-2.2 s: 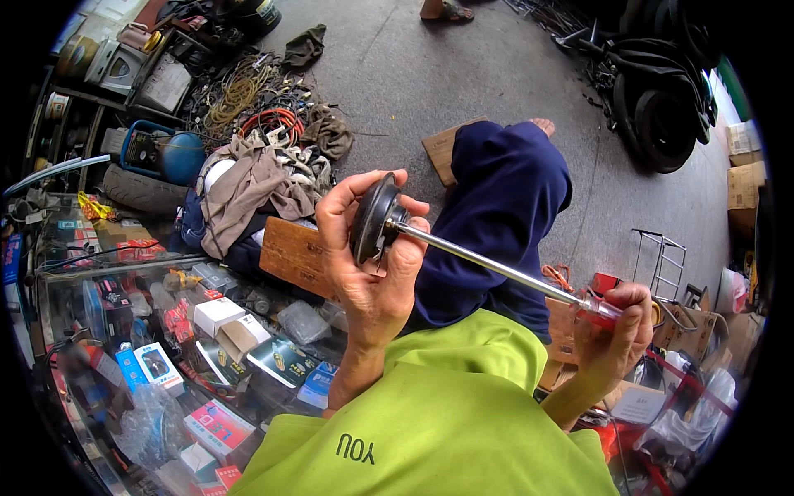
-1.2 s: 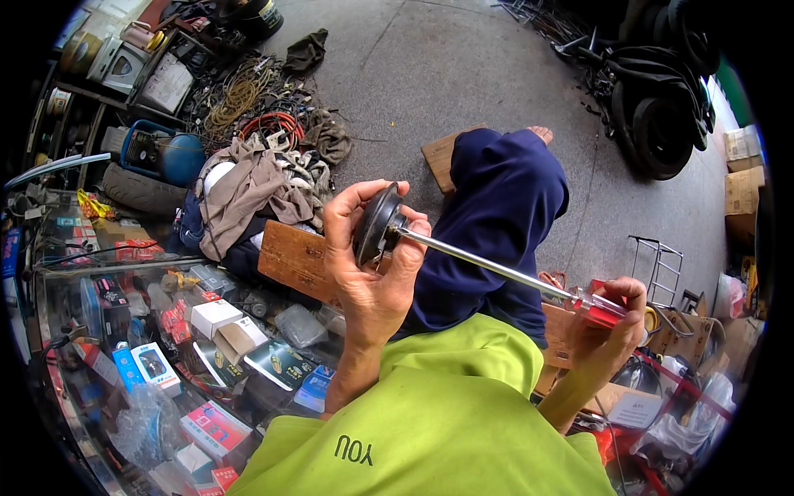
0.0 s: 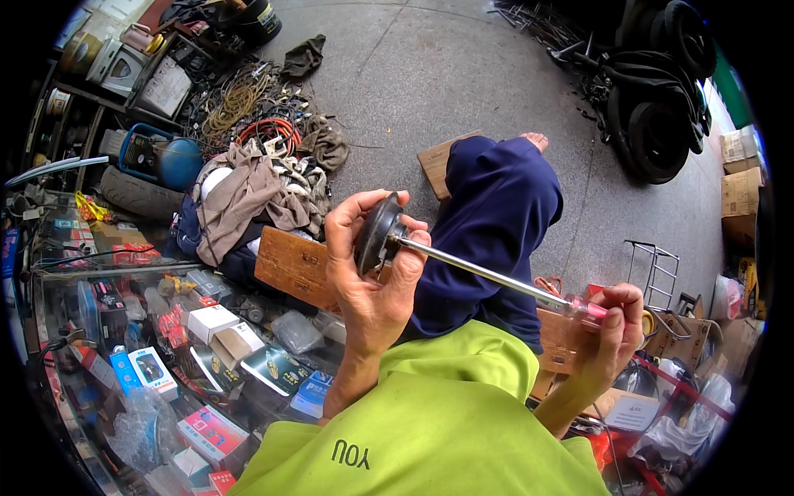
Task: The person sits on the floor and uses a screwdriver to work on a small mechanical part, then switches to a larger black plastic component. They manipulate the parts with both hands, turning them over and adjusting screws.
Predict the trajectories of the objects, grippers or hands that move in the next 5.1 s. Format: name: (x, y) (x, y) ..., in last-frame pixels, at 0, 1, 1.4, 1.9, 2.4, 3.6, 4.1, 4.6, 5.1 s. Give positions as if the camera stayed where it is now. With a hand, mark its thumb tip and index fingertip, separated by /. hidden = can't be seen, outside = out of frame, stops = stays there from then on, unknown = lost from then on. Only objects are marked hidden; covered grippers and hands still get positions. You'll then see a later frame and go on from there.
black round horn with bracket: (378, 234) (389, 230) (401, 234) (405, 238) (413, 242) (415, 247) (413, 247) (415, 249) (408, 250)
long red-handled screwdriver: (519, 286) (525, 281) (553, 269) (552, 270) (555, 275) (559, 281) (557, 283) (557, 283) (559, 293)
left hand: (424, 237)/(380, 193) (405, 244)/(387, 193) (404, 244)/(410, 205) (427, 253)/(414, 207) (440, 262)/(419, 210) (444, 269)/(423, 215) stops
right hand: (616, 313)/(612, 289) (622, 311)/(621, 280) (641, 299)/(684, 241) (657, 286)/(672, 250) (645, 295)/(660, 275) (641, 316)/(677, 265) (634, 331)/(685, 263) (638, 325)/(679, 270) (633, 332)/(682, 287)

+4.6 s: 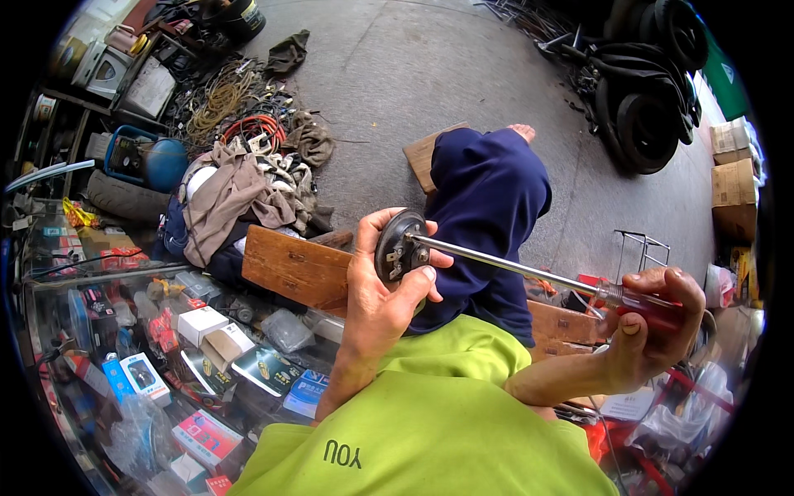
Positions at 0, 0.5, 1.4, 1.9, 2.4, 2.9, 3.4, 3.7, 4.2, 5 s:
black round horn with bracket: (401, 246) (394, 247) (399, 263) (399, 262) (401, 261) (409, 261) (413, 271) (404, 265) (396, 264) (390, 264)
long red-handled screwdriver: (548, 278) (550, 288) (494, 322) (491, 318) (492, 316) (488, 320) (489, 323) (487, 313) (489, 320) (481, 317)
left hand: (430, 270)/(410, 214) (427, 269)/(412, 212) (406, 281)/(411, 230) (404, 277)/(410, 229) (409, 274)/(414, 229) (418, 277)/(420, 230) (415, 284)/(420, 239) (414, 281)/(415, 239) (411, 279)/(408, 232) (403, 278)/(400, 232)
right hand: (633, 320)/(674, 263) (628, 327)/(677, 281) (528, 353)/(538, 343) (520, 357)/(538, 347) (513, 355)/(536, 342) (519, 360)/(522, 356) (520, 362)/(518, 363) (520, 351)/(535, 343) (519, 358)/(533, 341) (519, 353)/(524, 346)

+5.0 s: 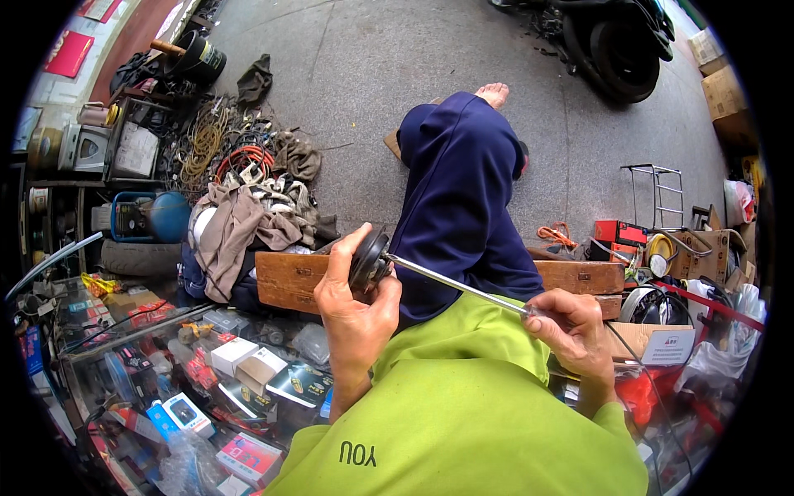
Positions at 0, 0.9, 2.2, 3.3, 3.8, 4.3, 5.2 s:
black round horn with bracket: (368, 260) (354, 259) (352, 257) (348, 252) (350, 258) (333, 234) (354, 266)
long red-handled screwdriver: (478, 293) (466, 287) (460, 285) (462, 283) (461, 288) (502, 209) (402, 226)
left hand: (387, 271)/(369, 227) (371, 266)/(353, 228) (365, 263)/(348, 231) (370, 265)/(349, 212) (369, 271)/(352, 222) (279, 238)/(318, 194) (281, 254)/(349, 226)
right hand: (524, 323)/(532, 314) (505, 319)/(520, 304) (492, 315)/(512, 296) (505, 317)/(519, 293) (513, 311)/(511, 291) (484, 283)/(506, 296) (381, 336)/(389, 325)

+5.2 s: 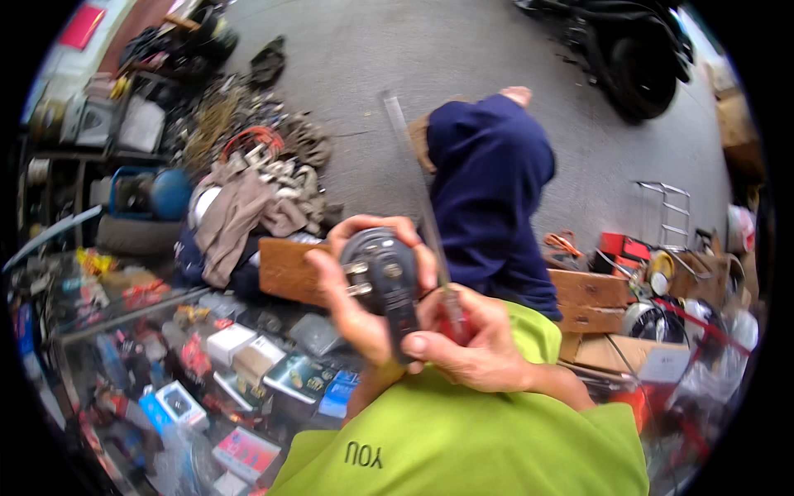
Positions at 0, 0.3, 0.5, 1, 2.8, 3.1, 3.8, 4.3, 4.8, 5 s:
black round horn with bracket: (378, 270) (324, 248) (349, 238) (471, 226) hidden (534, 129) (487, 185) (555, 207) (608, 291) (608, 287)
long red-handled screwdriver: (429, 229) (498, 205) (591, 240) (570, 254) (587, 273) (552, 279) (556, 260) (557, 226) (609, 315) (619, 315)
left hand: (300, 255)/(374, 227) (292, 227)/(342, 195) (332, 210)/(390, 187) (479, 173)/(530, 195) (564, 109)/(561, 111) (552, 116)/(556, 129) (492, 163)/(507, 167) (537, 191)/(543, 204) (483, 191)/(481, 202) (482, 199)/(478, 207)
right hand: (404, 343)/(411, 331) (487, 252)/(484, 269) (578, 249)/(568, 266) (553, 264)/(544, 280) (569, 277)/(552, 289) (536, 280)/(521, 291) (530, 268)/(509, 285) (544, 231)/(532, 237) (596, 308)/(589, 313) (598, 316)/(598, 326)

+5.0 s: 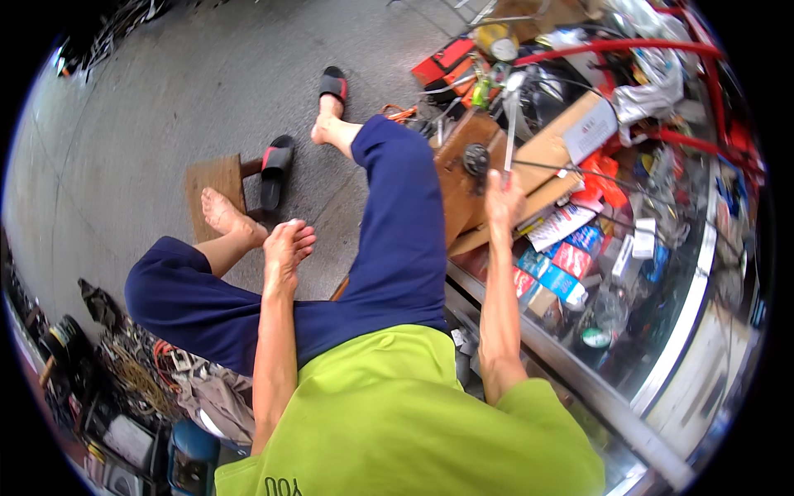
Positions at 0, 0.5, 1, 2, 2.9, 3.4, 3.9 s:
long red-handled screwdriver: (510, 146) (486, 125) (490, 125) (499, 125) (493, 117) (469, 94) (386, 91)
silver drum brake plate: hidden hidden (406, 241) (324, 224) (317, 220) (320, 203) (242, 114)
left hand: (296, 220)/(303, 223) (353, 218)/(357, 225) (427, 235)/(424, 230) (314, 247)/(309, 248) (302, 228)/(293, 235) (331, 216)/(333, 238) (234, 155)/(240, 200)
right hand: (491, 170)/(501, 173) (461, 136)/(467, 149) (495, 126)/(504, 145) (481, 133)/(485, 150) (474, 132)/(477, 150) (455, 118)/(458, 131) (362, 127)/(357, 139)

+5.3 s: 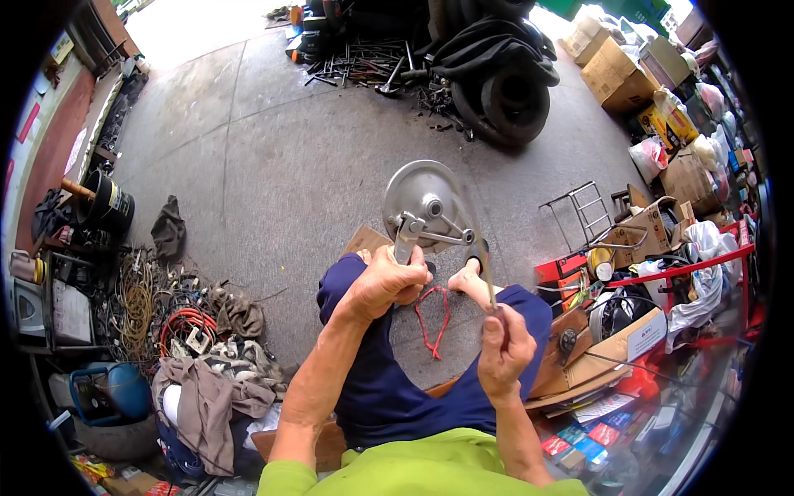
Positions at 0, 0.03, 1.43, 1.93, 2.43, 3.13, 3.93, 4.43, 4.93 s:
long red-handled screwdriver: (488, 275) (491, 271) (495, 299) (566, 299) (559, 311) (573, 304) (573, 312) (551, 267) (547, 252)
silver drum brake plate: (424, 206) (426, 206) (426, 214) (451, 225) (416, 295) (446, 345) (460, 364) (460, 364) hidden
left hand: (429, 272)/(414, 275) (431, 271)/(415, 275) (439, 251)/(423, 270) (434, 250)/(413, 278) (410, 313)/(404, 330) (449, 363)/(439, 370) (445, 319)/(443, 308) (452, 277)/(444, 282) (460, 314)/(454, 313)
right hand: (477, 315)/(485, 305) (476, 313)/(483, 304) (505, 331)/(516, 327) (546, 323)/(546, 337) (544, 329)/(552, 330) (546, 317)/(551, 321) (552, 315)/(555, 327) (544, 279)/(552, 280) (539, 271)/(544, 274)

